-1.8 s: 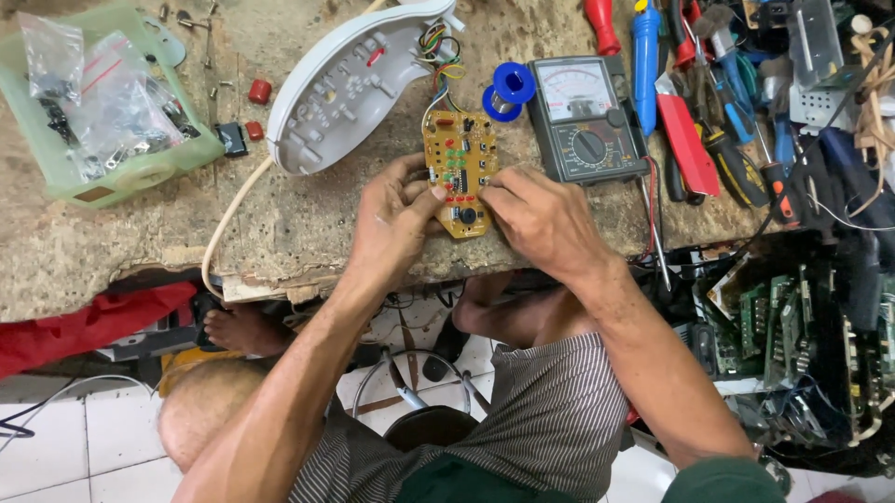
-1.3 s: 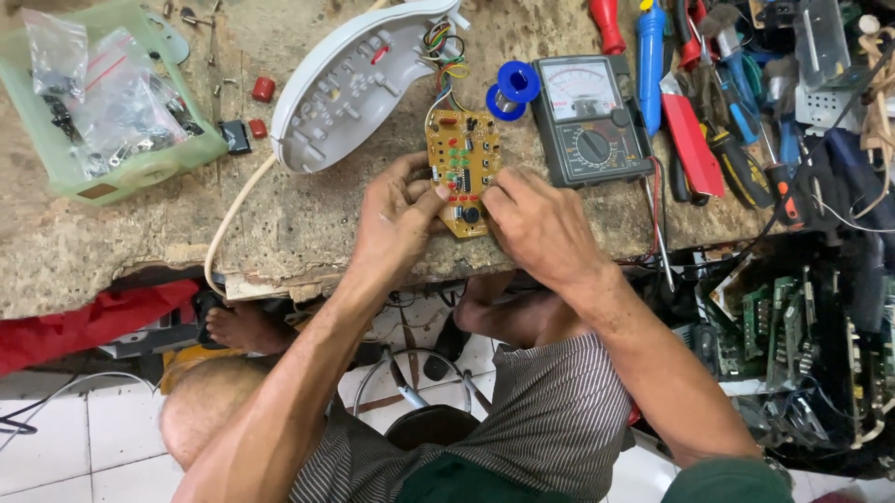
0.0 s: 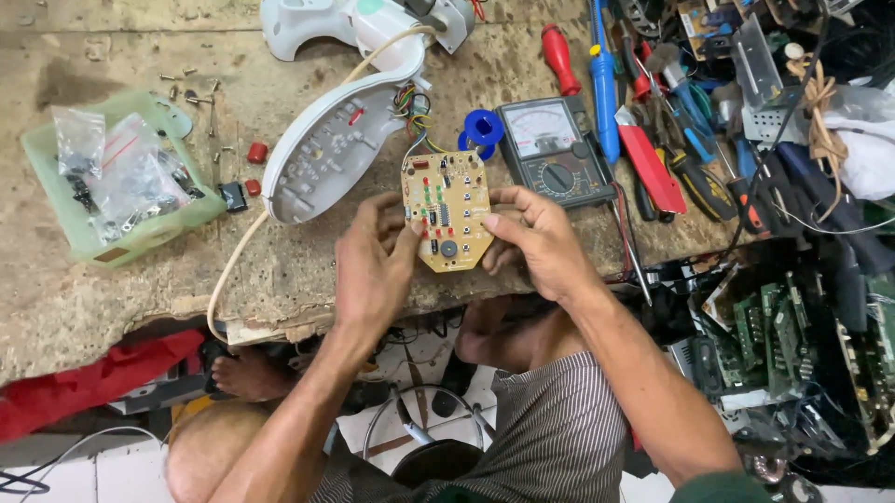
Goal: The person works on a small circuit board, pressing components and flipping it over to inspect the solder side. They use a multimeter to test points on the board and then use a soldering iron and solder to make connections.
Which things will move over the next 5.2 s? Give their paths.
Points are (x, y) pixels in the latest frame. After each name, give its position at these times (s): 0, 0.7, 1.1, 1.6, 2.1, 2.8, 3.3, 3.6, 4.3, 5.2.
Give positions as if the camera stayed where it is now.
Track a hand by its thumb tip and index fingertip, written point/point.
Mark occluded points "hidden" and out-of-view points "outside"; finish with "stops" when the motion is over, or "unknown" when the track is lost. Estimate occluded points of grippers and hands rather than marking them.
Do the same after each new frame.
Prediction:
left hand: (415, 227)/(401, 197) (449, 239)/(447, 237) (448, 240)/(447, 238) (448, 241)/(450, 241) (456, 265)/(451, 219) (417, 237)/(428, 207) (415, 234)/(412, 196) (402, 236)/(424, 201) (419, 253)/(434, 220) (427, 253)/(435, 211)
right hand: (487, 220)/(482, 201) (473, 222)/(466, 212) (470, 223)/(465, 217) (469, 226)/(465, 217) (492, 211)/(493, 175) (496, 206)/(488, 193) (466, 231)/(455, 210) (453, 252)/(451, 223) (453, 234)/(449, 231) (449, 235)/(446, 240)

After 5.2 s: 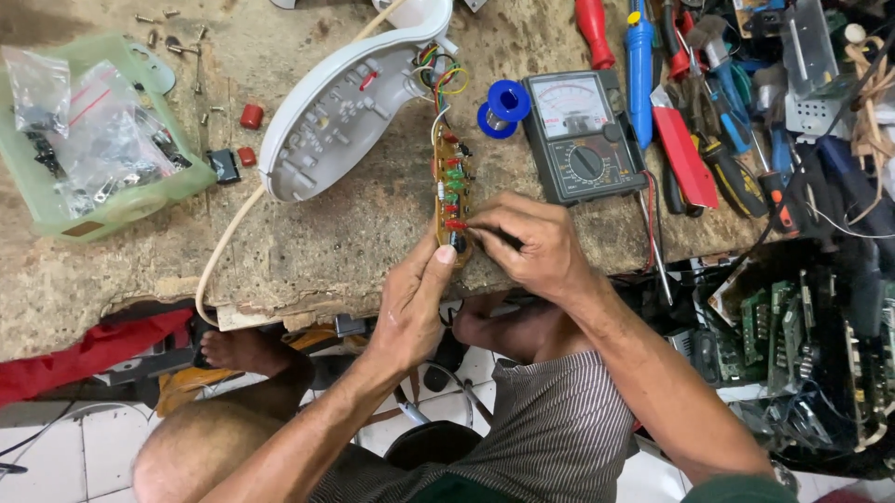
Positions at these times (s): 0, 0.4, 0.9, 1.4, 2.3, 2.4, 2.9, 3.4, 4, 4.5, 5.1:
yellow and green circuit board: (450, 193) (452, 191) (453, 193) (458, 190) (463, 182) (463, 183) (459, 181) (457, 184) (458, 179) stops
left hand: (448, 245)/(456, 196) (449, 246)/(458, 195) (448, 242)/(459, 193) (416, 232)/(443, 200) (482, 259)/(464, 226) (479, 258)/(463, 226) (467, 256)/(457, 222) (469, 260)/(451, 225) (463, 258)/(449, 220) (461, 256)/(452, 220) (466, 255)/(450, 228)
right hand: (469, 223)/(466, 229) (470, 223)/(467, 229) (471, 228)/(466, 230) (512, 187)/(497, 185) (490, 191)/(489, 176) (488, 191)/(487, 176) (479, 192)/(478, 172) (476, 196)/(464, 155) (468, 194)/(469, 148) (469, 194)/(470, 150) (471, 183)/(472, 148)

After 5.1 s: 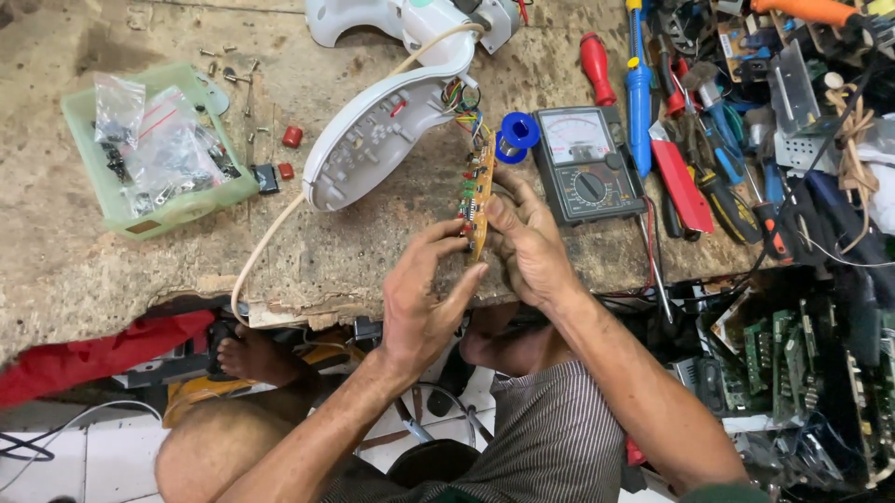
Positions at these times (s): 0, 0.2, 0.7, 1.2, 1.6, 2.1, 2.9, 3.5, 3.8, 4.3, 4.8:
left hand: (481, 263)/(467, 238) (480, 265)/(467, 241) (474, 259)/(466, 244) (479, 260)/(466, 223) (479, 261)/(474, 221) (492, 257)/(481, 220) (492, 255)/(482, 217) (488, 252)/(482, 218) (484, 259)/(469, 236) (469, 254)/(466, 232) (465, 249)/(461, 232)
right hand: (486, 200)/(487, 172) (487, 199)/(488, 172) (486, 195)/(489, 170) (488, 196)/(487, 171) (491, 198)/(487, 173) (518, 188)/(495, 172) (509, 190)/(492, 169) (502, 193)/(492, 168) (461, 221)/(501, 160) (650, 342)/(666, 331) (700, 351)/(699, 345)

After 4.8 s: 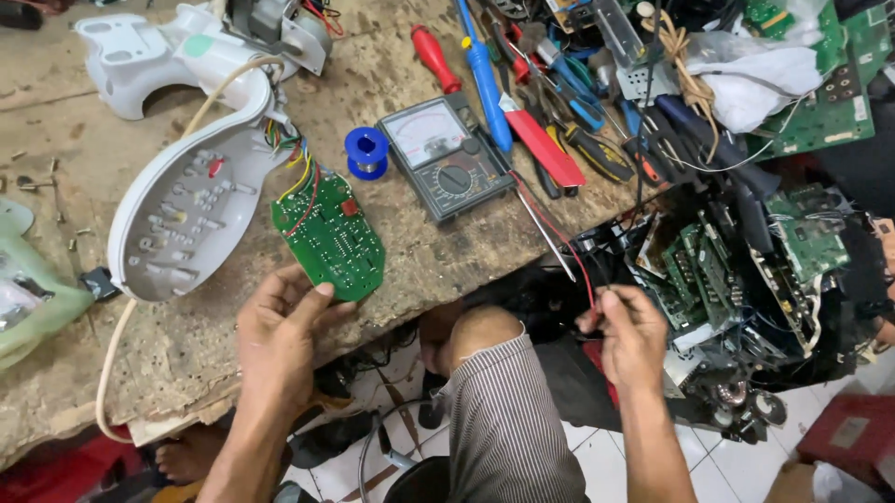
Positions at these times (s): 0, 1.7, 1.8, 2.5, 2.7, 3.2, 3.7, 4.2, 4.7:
red and black multimeter probes: hidden hidden (712, 459) (669, 365) (473, 302) (439, 289) (380, 314) stops

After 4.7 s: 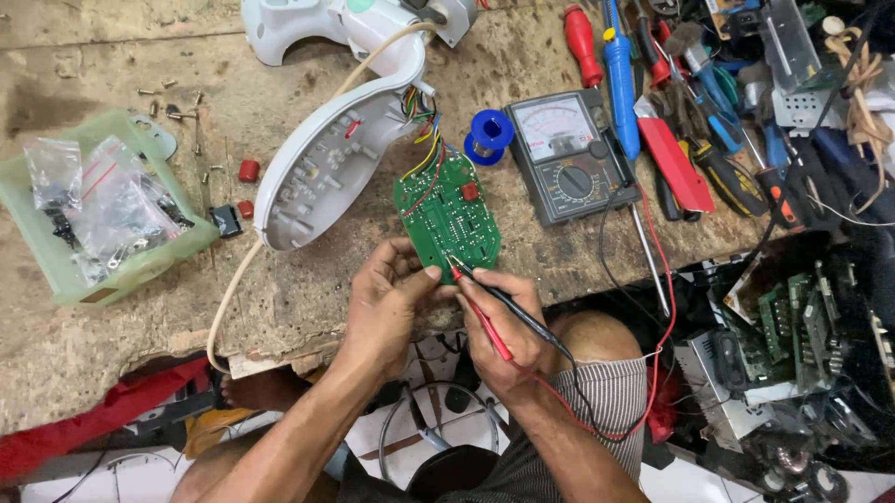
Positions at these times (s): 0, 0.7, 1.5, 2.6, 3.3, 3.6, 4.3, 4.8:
red and black multimeter probes: (498, 310) (502, 311) (504, 312) (501, 308) (510, 311) (738, 419) hidden hidden
left hand: (442, 269)/(432, 243) (441, 270)/(433, 244) (442, 269)/(434, 240) (443, 268)/(433, 241) (445, 270)/(435, 244) (425, 270)/(423, 249) (415, 275)/(407, 249) (426, 278)/(404, 235)
right hand: (463, 291)/(463, 278) (462, 288)/(463, 278) (465, 285)/(464, 277) (463, 287)/(463, 277) (473, 293)/(470, 281) (703, 406)/(686, 400) (653, 350)/(657, 316) (491, 151)/(488, 112)

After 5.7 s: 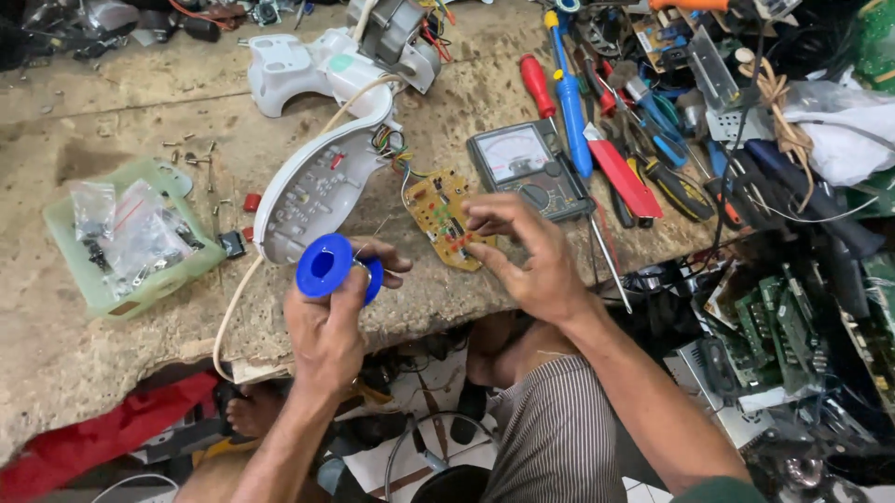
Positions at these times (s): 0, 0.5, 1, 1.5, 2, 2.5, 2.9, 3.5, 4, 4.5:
yellow and green circuit board: (449, 219) (450, 219) (444, 207) (426, 236) (416, 235) stops
blue solder spool: (337, 271) (377, 262) (361, 265) (392, 274) (393, 275) (348, 276) (357, 272) (365, 273) stops
orange-handled soldering iron: (688, 3) (688, 3) (688, 3) (688, 3) (688, 3) (688, 3) (626, 118) (519, 316) (493, 309) (486, 308)
left hand: (360, 266)/(385, 250) (417, 268)/(395, 268) (400, 262)/(387, 262) (425, 276)/(404, 251) (429, 293)/(400, 257) (380, 273)/(355, 256) (388, 275)/(363, 255) stops
right hand: (469, 247)/(469, 208) (474, 252)/(478, 202) (455, 253)/(454, 228) (466, 253)/(460, 226) (432, 272)/(434, 276) (691, 18)/(684, 27) (731, 40)/(733, 14) (569, 346)/(561, 325) (543, 340)/(533, 320) (535, 339)/(529, 320)

